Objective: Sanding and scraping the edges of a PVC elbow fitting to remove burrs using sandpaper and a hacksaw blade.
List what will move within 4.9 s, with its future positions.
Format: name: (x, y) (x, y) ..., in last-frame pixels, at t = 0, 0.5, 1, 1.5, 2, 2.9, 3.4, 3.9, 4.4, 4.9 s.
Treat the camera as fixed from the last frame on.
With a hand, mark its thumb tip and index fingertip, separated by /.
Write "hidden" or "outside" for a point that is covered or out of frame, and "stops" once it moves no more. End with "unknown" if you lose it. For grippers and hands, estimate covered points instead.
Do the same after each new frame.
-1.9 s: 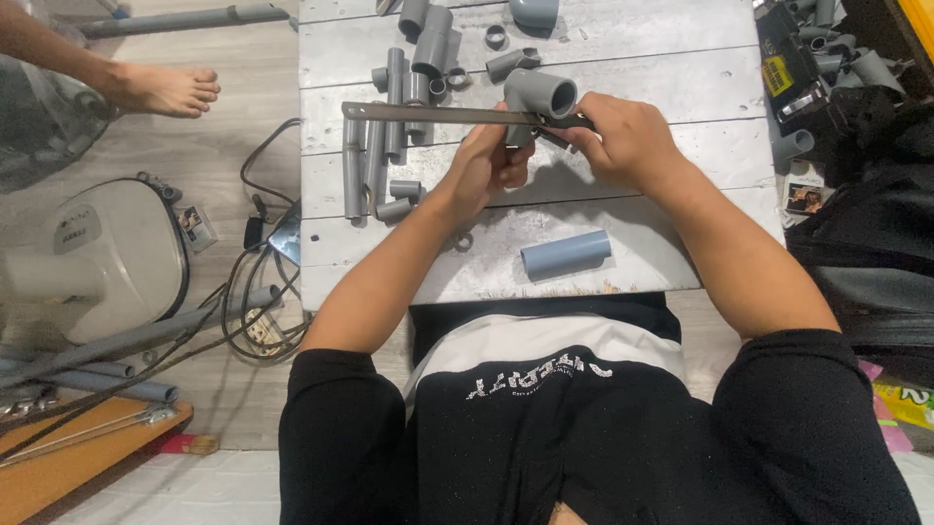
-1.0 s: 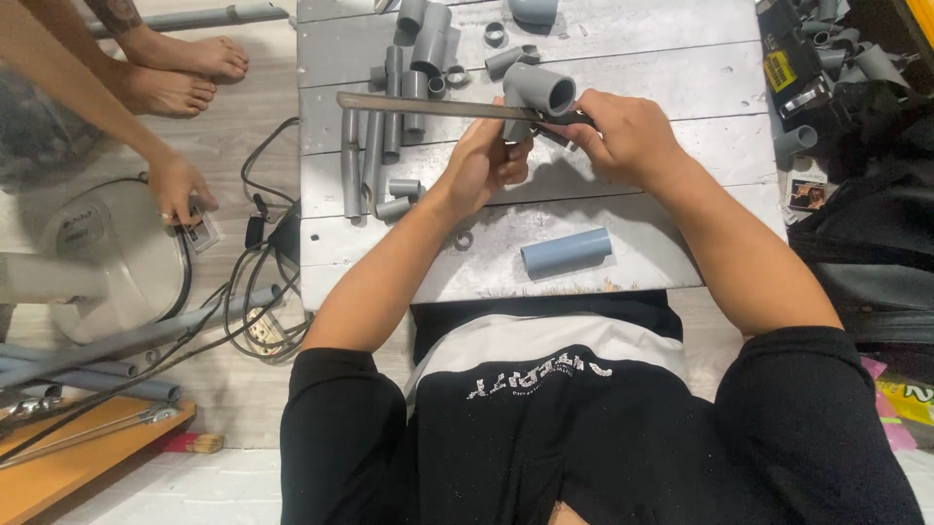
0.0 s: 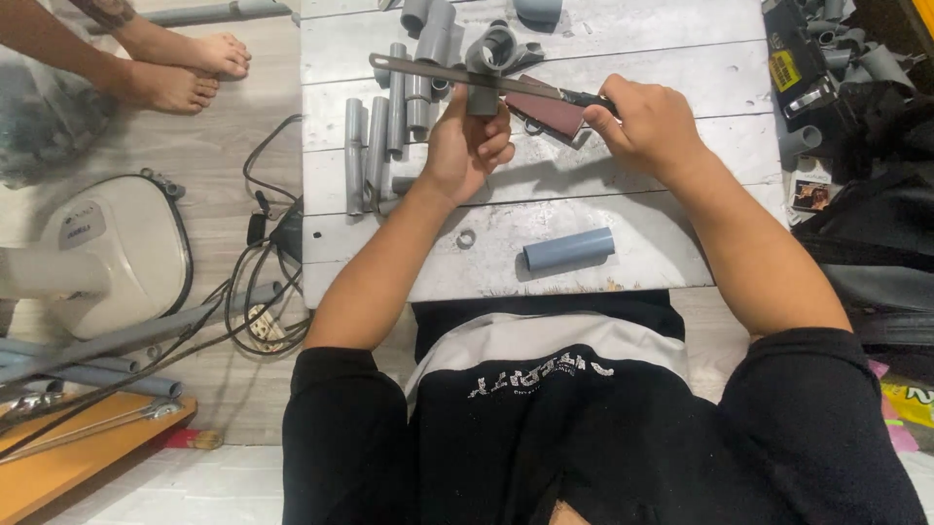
gray PVC pipe fitting: (487, 66) (505, 77) (504, 76) (478, 60) (482, 61) (488, 63) (485, 62) (494, 69) (510, 79) (510, 79)
left hand: (463, 81)/(493, 117) (490, 98)/(504, 125) (487, 95)/(500, 122) (459, 81)/(484, 117) (459, 81)/(483, 116) (461, 79)/(503, 98) (463, 81)/(488, 115) (470, 81)/(499, 109) (488, 101)/(514, 120) (492, 99)/(508, 123)
right hand: (589, 110)/(619, 111) (577, 116)/(611, 113) (578, 116)/(608, 109) (583, 111)/(617, 109) (589, 107)/(617, 112) (592, 104)/(622, 118) (590, 105)/(618, 119) (593, 104)/(611, 116) (577, 114)/(602, 125) (578, 114)/(600, 120)

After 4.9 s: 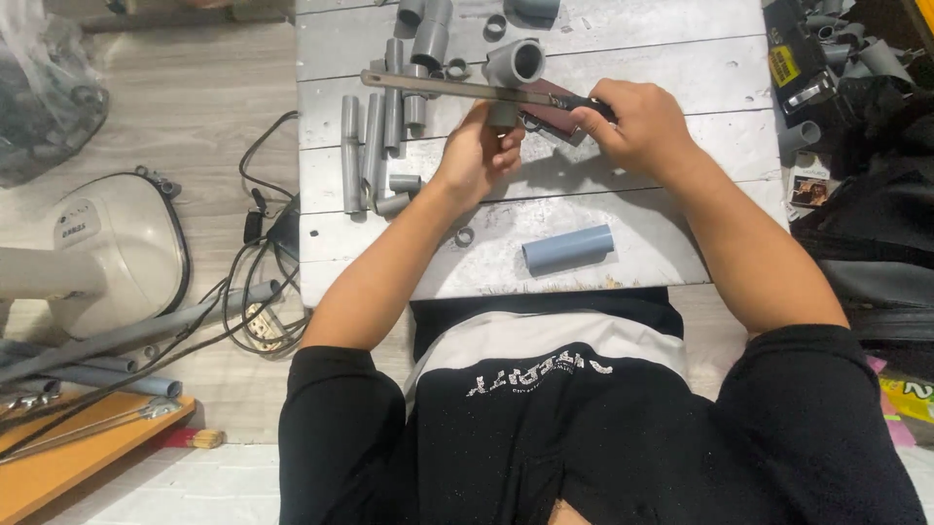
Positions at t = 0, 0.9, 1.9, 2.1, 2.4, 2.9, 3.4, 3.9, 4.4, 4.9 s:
gray PVC pipe fitting: (509, 76) (470, 55) (459, 41) (517, 69) (467, 41) (528, 80) (520, 71) (522, 75) (516, 76) (507, 78)
hacksaw blade with black handle: (490, 92) (503, 79) (501, 59) (475, 69) (498, 60) (480, 81) (483, 77) (482, 84) (482, 90) (515, 94)
left hand: (491, 96)/(508, 120) (448, 77)/(482, 111) (456, 70)/(467, 71) (511, 102)/(507, 84) (464, 74)/(459, 55) (520, 104)/(525, 94) (507, 99)/(516, 96) (503, 93)/(527, 95) (502, 105)/(521, 103) (497, 99)/(506, 115)
right hand: (578, 111)/(599, 117) (591, 101)/(614, 103) (595, 89)/(601, 95) (573, 110)/(583, 115) (592, 94)/(607, 101) (580, 108)/(598, 100) (582, 106)/(599, 96) (577, 110)/(593, 95) (575, 112)/(594, 99) (607, 94)/(618, 76)

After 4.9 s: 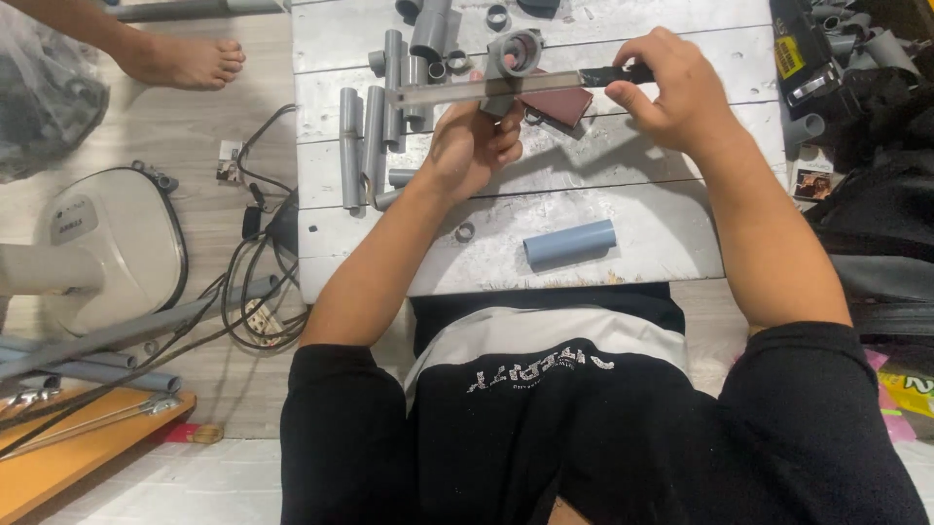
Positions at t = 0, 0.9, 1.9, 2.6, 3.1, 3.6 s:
hacksaw blade with black handle: (515, 85) (500, 116) (514, 39) (491, 54) (493, 57) (498, 41)
left hand: (497, 89)/(507, 106) (498, 77)/(524, 76) (491, 76)/(510, 86) (503, 80)/(515, 87) (515, 93)/(512, 76) (515, 92)/(499, 61)
right hand: (610, 84)/(621, 65) (592, 106)/(601, 88) (617, 83)/(611, 84) (603, 78)/(602, 81) (600, 79)/(599, 67) (605, 75)/(605, 64)

